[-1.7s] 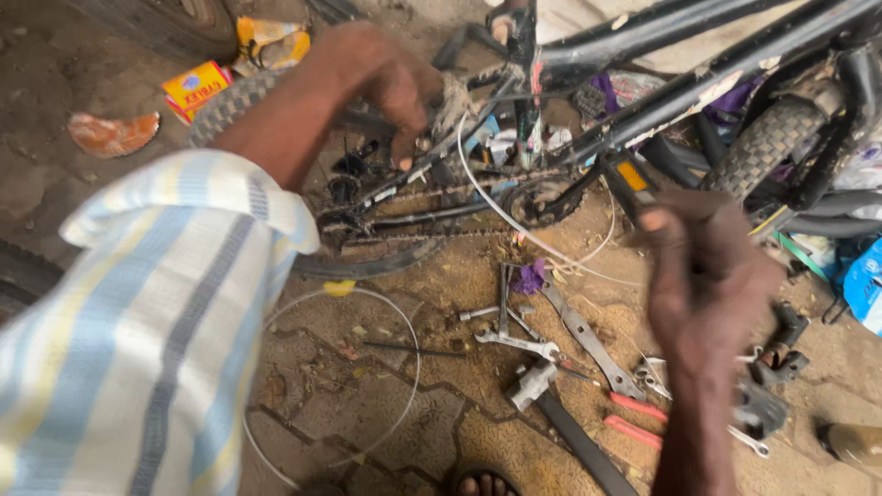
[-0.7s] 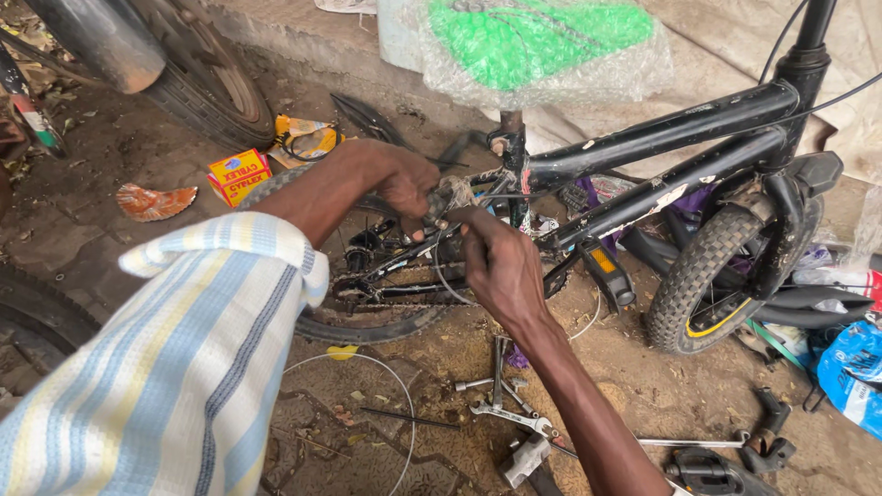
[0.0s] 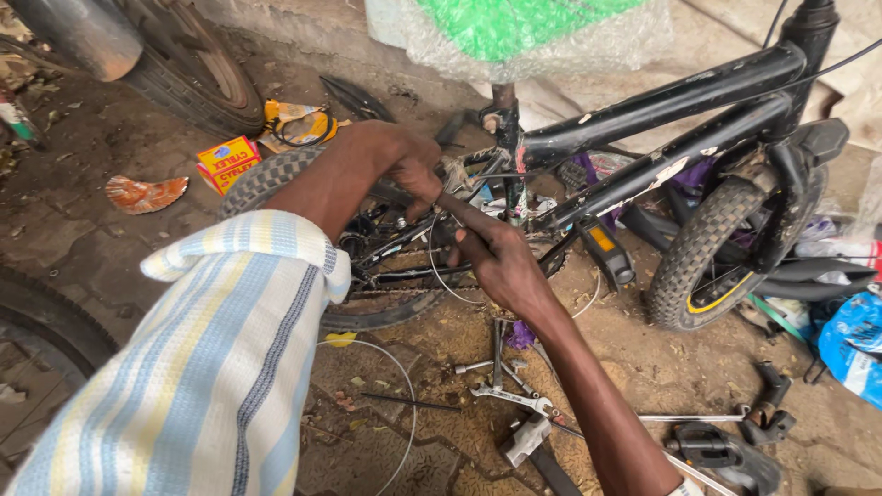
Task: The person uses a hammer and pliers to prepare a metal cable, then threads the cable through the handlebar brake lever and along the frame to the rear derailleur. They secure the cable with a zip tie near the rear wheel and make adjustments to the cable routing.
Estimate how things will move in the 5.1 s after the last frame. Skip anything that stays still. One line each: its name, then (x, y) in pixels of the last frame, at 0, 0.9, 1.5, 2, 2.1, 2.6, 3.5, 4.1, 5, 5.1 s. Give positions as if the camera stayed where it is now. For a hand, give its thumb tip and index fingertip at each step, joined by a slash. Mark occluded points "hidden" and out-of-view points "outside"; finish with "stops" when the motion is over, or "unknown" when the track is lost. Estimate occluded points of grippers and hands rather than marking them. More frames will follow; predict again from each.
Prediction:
thin silver metal cable: (434, 265) (439, 254) (439, 258) (435, 255) (434, 257) (431, 267) (410, 242) (416, 272) (389, 247) (388, 250)
left hand: (410, 224)/(399, 204) (405, 216)/(402, 194) (405, 219)/(407, 193) (402, 221)/(407, 194) (402, 223)/(410, 203) (403, 211)/(424, 174) (383, 324)/(387, 286) (385, 407)/(376, 371) (372, 370)/(362, 345) (364, 375)/(349, 335)
right hand: (460, 236)/(442, 199) (470, 226)/(461, 212) (468, 231)/(459, 213) (468, 193)/(447, 193) (455, 192)/(443, 185) (442, 210)/(435, 198) (444, 256)/(437, 252) (431, 277)/(425, 242) (441, 235)/(436, 225) (445, 236)/(438, 233)

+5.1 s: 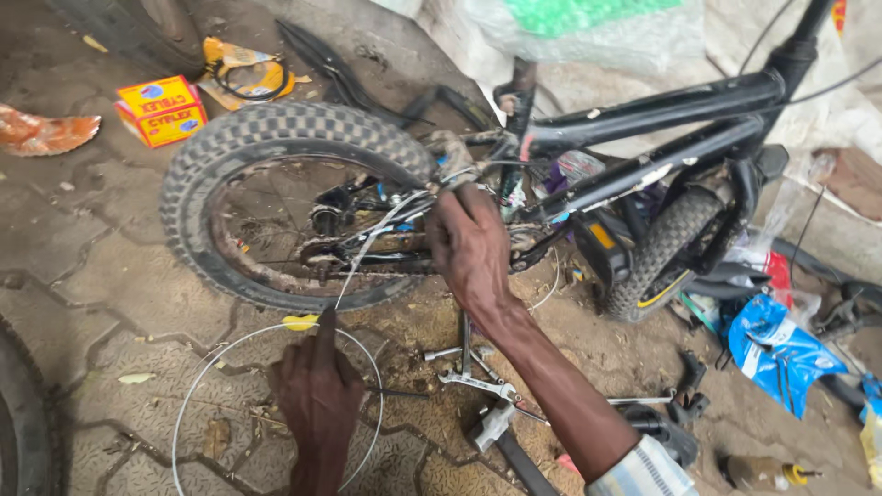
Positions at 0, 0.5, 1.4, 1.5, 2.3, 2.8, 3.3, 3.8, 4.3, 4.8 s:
thin silver metal cable: (376, 230) (354, 230) (406, 183) (412, 207) (415, 207) (405, 232) (411, 213) (439, 195) (437, 195) (425, 197)
left hand: (337, 363)/(321, 319) (262, 291)/(267, 284) (373, 198)/(385, 168) (374, 204)/(396, 173) (377, 225)/(387, 212) (388, 208)/(384, 179) (403, 209)/(373, 164) (400, 202)/(368, 164) (404, 202)/(382, 176) (401, 206)/(378, 168)
right hand: (444, 221)/(439, 217) (435, 207)/(432, 213) (432, 220)/(437, 234) (426, 222)/(432, 237) (423, 236)/(413, 229) (401, 237)/(392, 230) (402, 226)/(395, 216) (427, 230)/(447, 217) (478, 218)/(470, 206) (491, 205)/(505, 207)

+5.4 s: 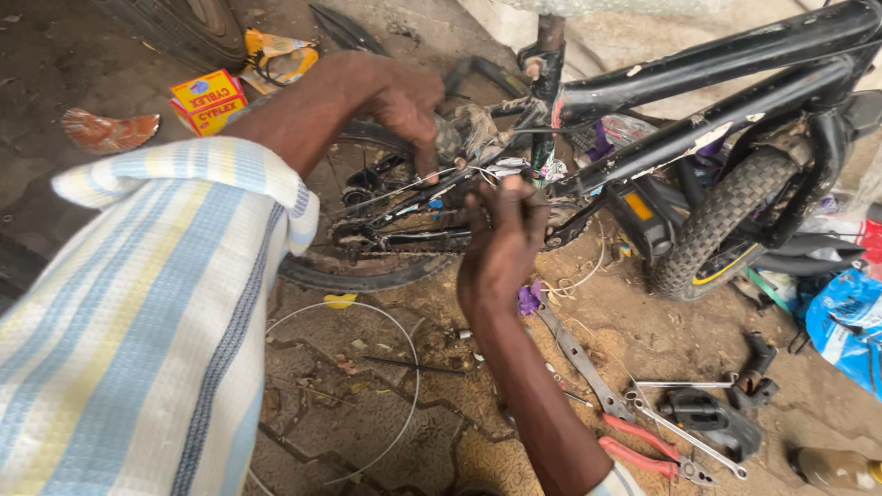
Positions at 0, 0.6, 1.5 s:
right hand: (506, 185)/(499, 187) (482, 188)/(484, 187) (418, 190)/(432, 199)

